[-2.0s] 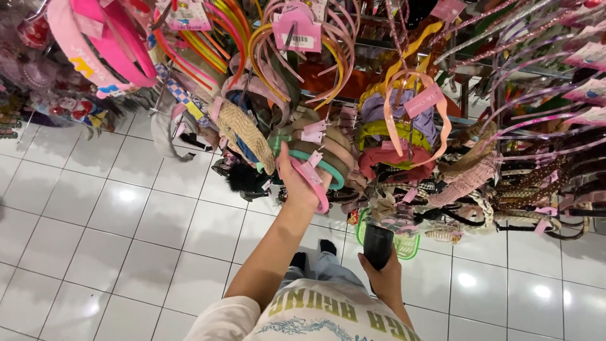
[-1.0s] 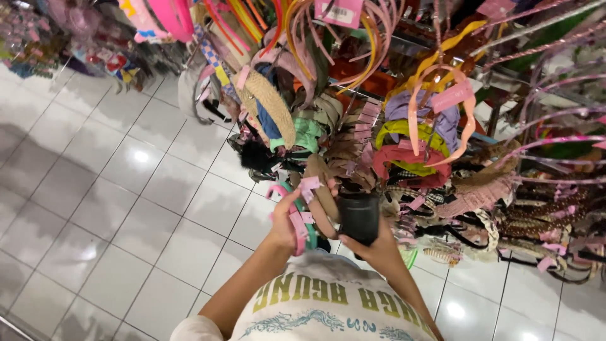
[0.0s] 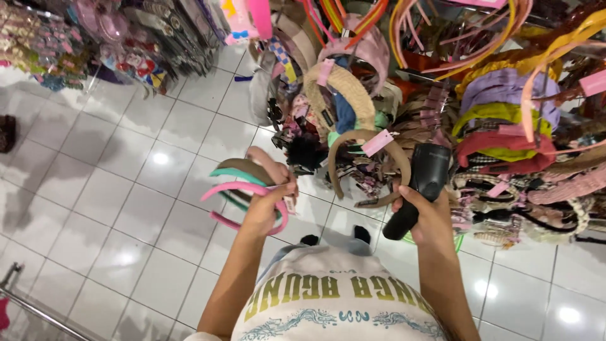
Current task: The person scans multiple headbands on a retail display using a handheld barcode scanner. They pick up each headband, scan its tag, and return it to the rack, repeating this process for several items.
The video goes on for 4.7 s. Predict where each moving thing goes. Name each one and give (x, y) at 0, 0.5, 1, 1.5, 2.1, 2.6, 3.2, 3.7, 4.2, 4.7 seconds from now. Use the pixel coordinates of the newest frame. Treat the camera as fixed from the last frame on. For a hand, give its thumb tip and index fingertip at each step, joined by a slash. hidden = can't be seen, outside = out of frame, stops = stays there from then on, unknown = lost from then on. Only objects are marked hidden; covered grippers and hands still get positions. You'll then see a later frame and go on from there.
black handheld barcode scanner: (423, 185) (404, 204) (390, 207) (390, 219) (365, 215) (354, 224) (417, 229) (504, 220) (470, 183) (399, 222)
tan padded headband: (371, 161) (351, 182) (335, 231) (349, 272) (326, 244) (320, 258) (366, 253) (439, 196) (402, 170) (399, 133)
dusty pink padded headband: (271, 170) (235, 168) (298, 158) (352, 170) (340, 171) (320, 185) (317, 204) (332, 224) (331, 220) (330, 198)
bunch of brown, teal and pink headbands: (244, 191) (222, 196) (278, 183) (328, 201) (324, 195) (313, 206) (303, 223) (317, 242) (311, 247) (314, 224)
left hand: (290, 188)/(287, 173) (234, 207)/(242, 156) (303, 199)/(316, 148) (358, 224)/(373, 180) (347, 212)/(368, 190) (394, 195)/(399, 192) (365, 168)/(373, 165) (330, 150)/(346, 152) (369, 158)/(375, 150) (359, 121)/(363, 122)
right hand: (402, 187)/(409, 174) (385, 214)/(391, 191) (381, 246)/(369, 201) (406, 254)/(377, 233) (371, 250)/(350, 214) (364, 258)/(339, 220) (416, 271)/(402, 231) (483, 239)/(484, 207) (446, 193)/(454, 171) (381, 250)/(380, 197)

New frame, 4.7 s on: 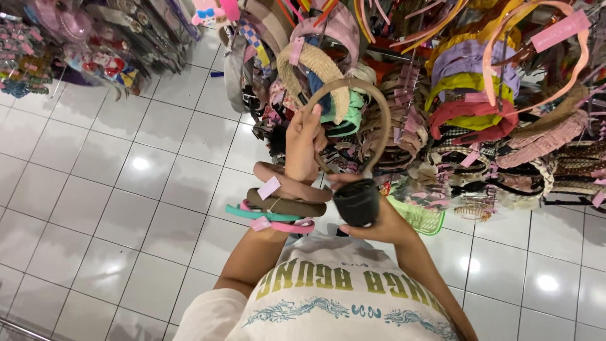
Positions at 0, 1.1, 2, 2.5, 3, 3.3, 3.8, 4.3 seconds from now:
black handheld barcode scanner: (357, 204) (400, 170) (392, 140) (433, 176) (417, 177) (408, 184) (356, 216) (356, 213)
tan padded headband: (350, 118) (348, 171) (385, 193) (351, 143) (354, 160) (347, 170) (346, 150) (352, 148)
dusty pink padded headband: (292, 187) (289, 212) (278, 207) (280, 214) (279, 219) (272, 214) stops
bunch of brown, teal and pink headbands: (277, 213) (273, 233) (265, 231) (268, 236) (267, 239) (260, 237) stops
left hand: (313, 109)/(317, 110) (323, 142)/(325, 119) (345, 194)/(349, 192) (335, 165)/(340, 161) (337, 165)/(343, 161) (322, 155)/(333, 155) (321, 159)/(335, 155) (323, 165)/(335, 161)
right hand: (342, 232)/(337, 181) (385, 195)/(387, 167) (391, 177)/(390, 150) (394, 184)/(409, 167) (378, 181)/(389, 171) (400, 184)/(406, 167) (357, 220)/(347, 192) (355, 212)/(349, 186)

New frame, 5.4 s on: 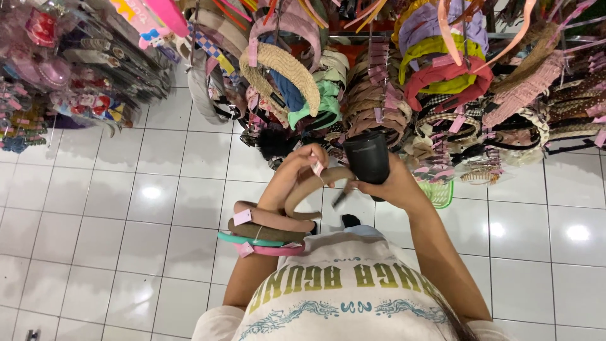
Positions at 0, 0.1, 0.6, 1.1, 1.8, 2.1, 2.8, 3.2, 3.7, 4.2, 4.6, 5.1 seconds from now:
black handheld barcode scanner: (367, 159) (371, 159) (418, 148) (430, 127) (433, 100) (432, 101) (434, 109) (431, 102) (432, 99) (424, 98) (385, 154) (272, 142)
tan padded headband: (320, 187) (322, 187) (364, 153) (380, 131) (382, 106) (381, 105) (380, 114) (380, 106) (382, 101) (381, 96) (370, 80) (362, 79)
dusty pink padded headband: (275, 219) (277, 219) (283, 207) (317, 188) (336, 167) (336, 167) (328, 175) (331, 172) (330, 165) (334, 167) (319, 221) (233, 211)
bunch of brown, teal and pink headbands: (265, 240) (266, 239) (274, 229) (305, 208) (327, 190) (327, 188) (323, 198) (323, 194) (324, 187) (328, 191) (305, 240) (226, 233)
left hand: (315, 159)/(319, 165) (314, 153)/(319, 158) (338, 140)/(347, 132) (369, 115)/(369, 112) (365, 89)/(364, 85) (368, 87)/(366, 84) (368, 104)/(367, 83) (364, 94)/(361, 76) (368, 90)/(366, 69) (366, 87)/(363, 69) (371, 177)/(366, 138) (291, 168)/(289, 148)
right hand: (356, 187)/(362, 163) (356, 187)/(362, 163) (392, 164)/(403, 151) (408, 145)/(425, 131) (409, 115)/(423, 101) (408, 117)/(423, 104) (410, 124)/(424, 108) (407, 117)/(424, 103) (409, 114)/(425, 102) (403, 112)/(420, 97) (376, 165)/(383, 141) (345, 101)/(350, 84)

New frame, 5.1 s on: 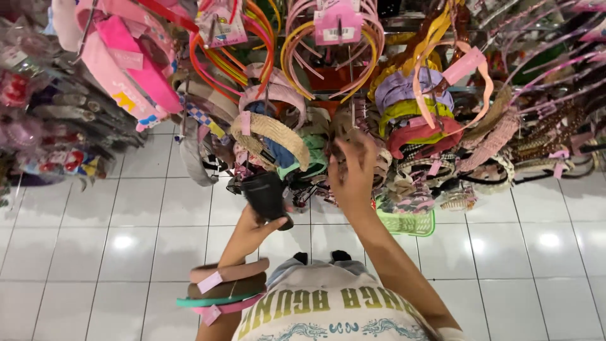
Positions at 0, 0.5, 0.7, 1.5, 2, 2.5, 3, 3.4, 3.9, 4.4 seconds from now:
black handheld barcode scanner: (266, 197) (221, 200) (208, 207) (247, 178) (338, 155) (393, 205) (367, 218) (373, 207) (419, 209) (430, 204)
tan padded headband: (348, 137) (341, 91) (341, 70) hidden hidden hidden hidden hidden hidden hidden
dusty pink padded headband: (230, 272) (188, 270) (182, 277) (224, 254) (312, 215) (395, 204) (432, 182) (401, 222) (364, 208) (376, 225)
bunch of brown, teal and pink headbands: (224, 296) (182, 292) (190, 291) (212, 276) (287, 256) (310, 283) (299, 294) (307, 292) (313, 303) (300, 298)
left hand: (286, 221)/(283, 201) (241, 222)/(241, 206) (227, 227)/(225, 209) (267, 198)/(262, 179) (355, 177)/(345, 153) (400, 229)/(399, 201) (377, 247)/(384, 210) (386, 231)/(383, 193) (398, 225)/(394, 185) (367, 202)/(377, 195)
right hand: (334, 158)/(338, 143) (332, 103)/(342, 82) (330, 83)/(341, 63) (283, 233)/(276, 228) (343, 234)/(338, 224) (451, 245)/(434, 228) (473, 201)/(471, 194) (408, 226)/(404, 222) (390, 230)/(393, 209) (427, 233)/(419, 212)

